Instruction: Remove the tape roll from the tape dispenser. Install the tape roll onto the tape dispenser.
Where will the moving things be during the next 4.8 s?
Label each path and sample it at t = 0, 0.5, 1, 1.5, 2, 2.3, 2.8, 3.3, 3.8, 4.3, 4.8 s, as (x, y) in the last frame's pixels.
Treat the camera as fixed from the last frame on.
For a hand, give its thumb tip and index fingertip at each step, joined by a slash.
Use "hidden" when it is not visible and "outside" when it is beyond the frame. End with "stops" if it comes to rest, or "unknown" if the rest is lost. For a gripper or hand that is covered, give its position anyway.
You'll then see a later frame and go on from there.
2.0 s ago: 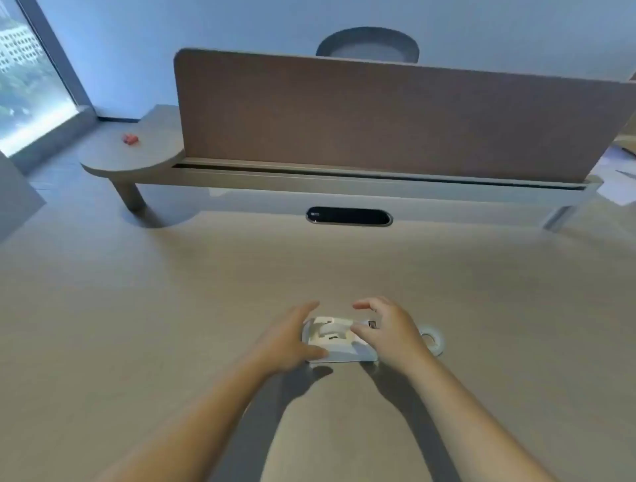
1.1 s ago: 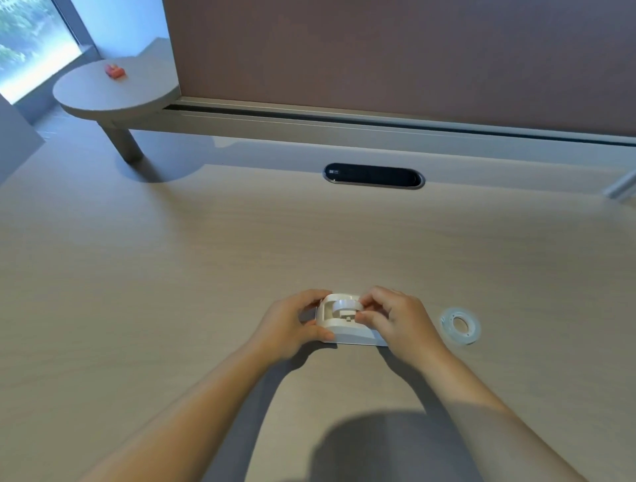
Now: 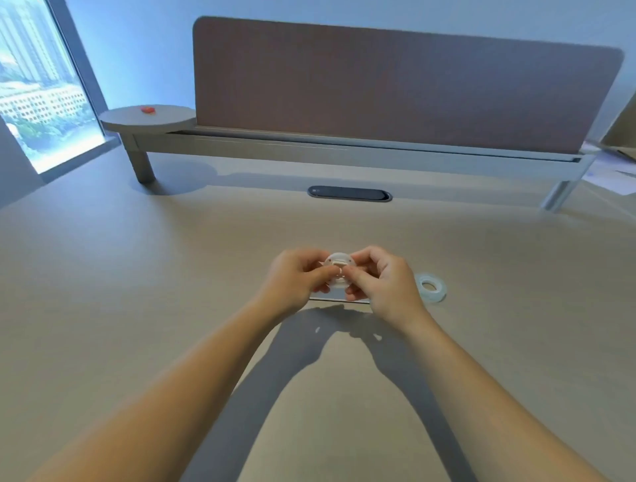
thin white tape roll: (340, 268) (373, 303) (429, 300) (435, 323) (457, 341) (457, 341) (457, 341) (457, 341) (457, 341) (457, 341) hidden
clear bluish tape roll: (430, 287) (430, 287) (430, 287) (430, 287) (430, 287) (428, 288) (423, 293) (386, 299) (375, 303) (374, 304) (367, 298)
small white square spindle: (340, 270) (369, 301) (387, 322) (385, 336) (384, 338) (385, 333) (386, 305) (373, 299) (375, 301) (373, 301) (367, 297)
left hand: (337, 264)/(342, 264) (364, 271)/(373, 284) (390, 320)/(390, 306) (390, 334)/(386, 299) (424, 320)/(414, 295) (407, 353)/(404, 319) (393, 302)/(409, 296) (381, 301)/(379, 295) (380, 303)/(380, 294) (380, 306)/(373, 297) (368, 298)/(373, 295)
right hand: (338, 263)/(342, 267) (374, 290)/(365, 275) (427, 283)/(422, 288) (432, 309)/(432, 316) (445, 295)/(443, 289) (427, 298)/(424, 287) (438, 280)/(422, 287) (399, 282)/(390, 290) (385, 286)/(375, 295) (374, 295)/(367, 300) (368, 295)/(363, 298)

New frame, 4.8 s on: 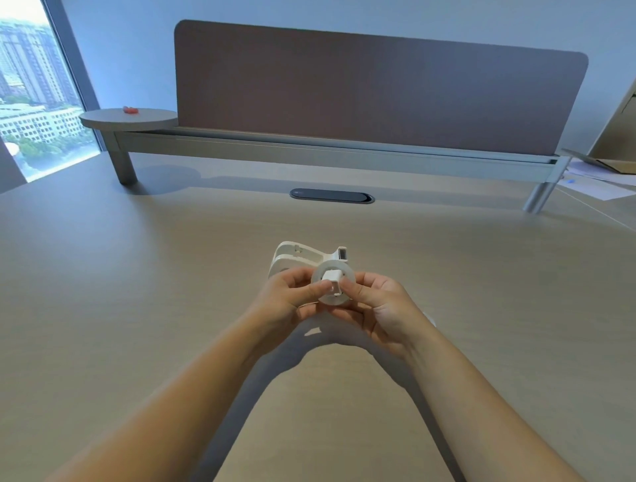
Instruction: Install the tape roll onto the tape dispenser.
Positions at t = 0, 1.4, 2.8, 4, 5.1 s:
clear bluish tape roll: (333, 282) (334, 300) (329, 285) (328, 289) (325, 284)
small white square spindle: (333, 281) (334, 301) (333, 286) (332, 289) (345, 275)
left hand: (334, 282)/(339, 279) (332, 303)/(337, 296) (329, 283)/(332, 280) (335, 286)/(334, 288) (323, 276)/(329, 284)
right hand: (334, 279)/(328, 282) (329, 282)/(330, 298) (326, 286)/(324, 275) (323, 293)/(327, 277) (330, 286)/(341, 272)

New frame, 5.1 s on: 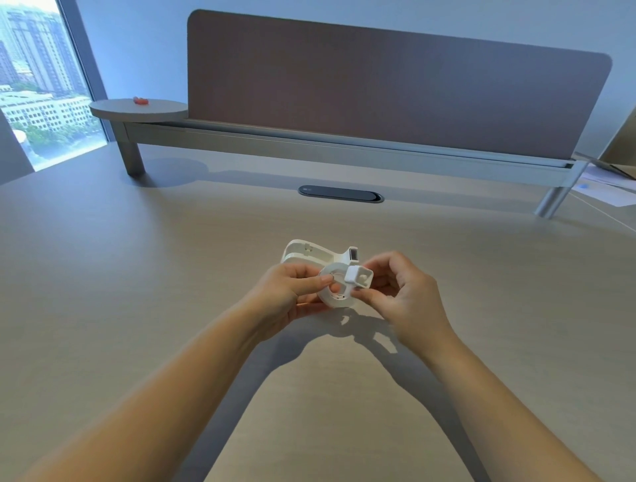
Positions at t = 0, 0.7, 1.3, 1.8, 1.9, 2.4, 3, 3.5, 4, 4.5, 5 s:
small white square spindle: (359, 277) (344, 288) (342, 290) (336, 289) (333, 287) (331, 286) (336, 280) (337, 284) (338, 291) (346, 289) (336, 289)
left hand: (335, 277)/(342, 286) (337, 280)/(339, 289) (346, 291)/(352, 289) (349, 295)/(354, 293) (347, 293)/(353, 294) (337, 285)/(346, 276) (348, 277)/(350, 269) (340, 278)/(352, 280) (342, 286)/(353, 287) (350, 281)/(350, 284) (338, 286)/(348, 285)
right hand: (343, 287)/(354, 274) (345, 295)/(339, 280) (343, 292)/(337, 270) (340, 289)/(337, 270) (337, 292)/(331, 273) (335, 282)/(332, 281) (337, 275)/(337, 280) (339, 288)/(344, 290) (336, 296)/(340, 293) (345, 291)/(346, 290) (334, 294)/(336, 296)

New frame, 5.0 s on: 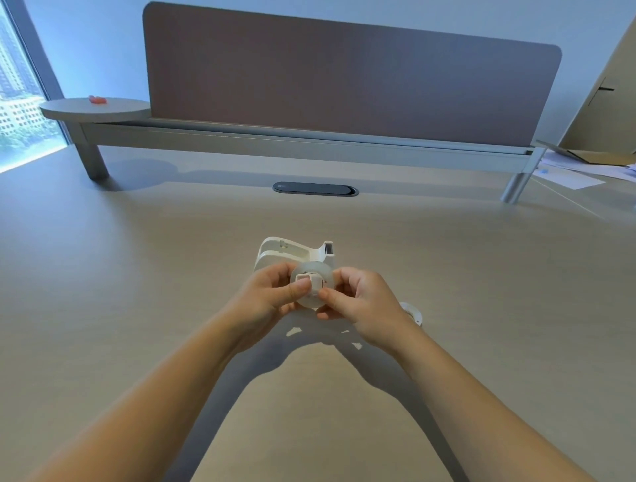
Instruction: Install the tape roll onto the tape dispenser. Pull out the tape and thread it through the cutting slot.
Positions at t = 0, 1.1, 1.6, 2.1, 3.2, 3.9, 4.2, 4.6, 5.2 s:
clear bluish tape roll: (313, 284) (321, 286) (318, 288) (316, 285) (301, 278) (283, 233) (281, 239) (283, 244) (288, 246)
small white square spindle: (311, 284) (320, 287) (318, 289) (316, 284) (302, 278) (283, 238) (282, 247) (284, 251) (287, 252)
left hand: (313, 281)/(323, 279) (324, 279)/(326, 280) (318, 281)/(332, 280) (322, 276)/(323, 280) (298, 273)/(311, 266) (283, 234)/(279, 226) (278, 242)/(277, 235) (277, 242)/(281, 238) (281, 237)/(282, 239)
right hand: (310, 289)/(311, 290) (317, 275)/(325, 286) (319, 286)/(328, 293) (314, 290)/(309, 285) (301, 279)/(293, 275) (286, 236)/(289, 228) (287, 241)/(283, 230) (287, 244)/(287, 239) (291, 240)/(293, 242)

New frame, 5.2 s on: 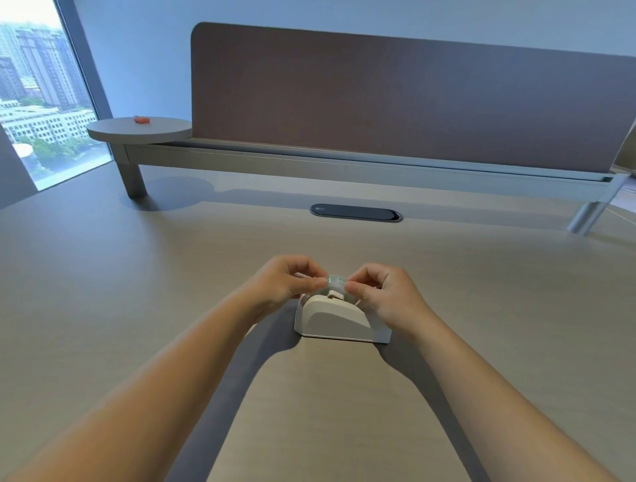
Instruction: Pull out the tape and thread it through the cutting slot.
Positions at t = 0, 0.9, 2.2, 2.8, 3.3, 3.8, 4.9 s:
left hand: (328, 278)/(331, 281) (325, 277)/(320, 283) (326, 288)/(326, 286) (330, 290)/(333, 274) (329, 314)/(328, 275) (332, 309)/(327, 267) (318, 273)/(324, 272)
right hand: (339, 282)/(344, 287) (352, 276)/(341, 275) (338, 279)/(343, 290) (339, 291)/(339, 285) (339, 286)/(336, 281) (339, 274)/(337, 273) (341, 284)/(340, 280)

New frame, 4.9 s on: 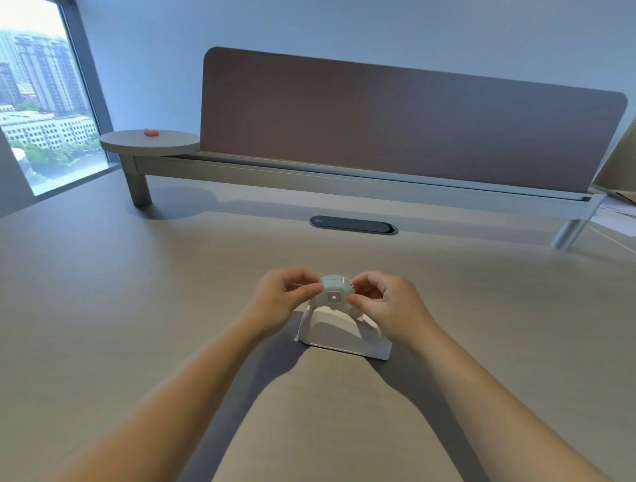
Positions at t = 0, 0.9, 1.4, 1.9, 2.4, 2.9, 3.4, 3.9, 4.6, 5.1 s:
white tape dispenser: (343, 332) (343, 332) (343, 332) (343, 332) (345, 334) (346, 344) (350, 346) (352, 343) (355, 338) (360, 329)
clear bluish tape roll: (336, 291) (337, 301) (338, 302) (339, 303) (340, 304) (345, 311) (345, 313) (343, 313) (350, 311) (350, 305)
left hand: (321, 281)/(326, 280) (330, 289)/(317, 300) (332, 289)/(317, 300) (332, 291)/(329, 283) (337, 302)/(339, 290) (349, 307)/(340, 307) (350, 307)/(342, 307) (349, 310)/(341, 307) (350, 314)/(343, 308) (351, 310)/(347, 293)
right hand: (342, 291)/(341, 287) (344, 303)/(340, 295) (347, 303)/(343, 298) (349, 298)/(352, 293) (355, 293)/(344, 280) (361, 293)/(354, 301) (366, 301)/(374, 306) (352, 301)/(368, 308) (352, 286)/(368, 296) (391, 284)/(403, 301)

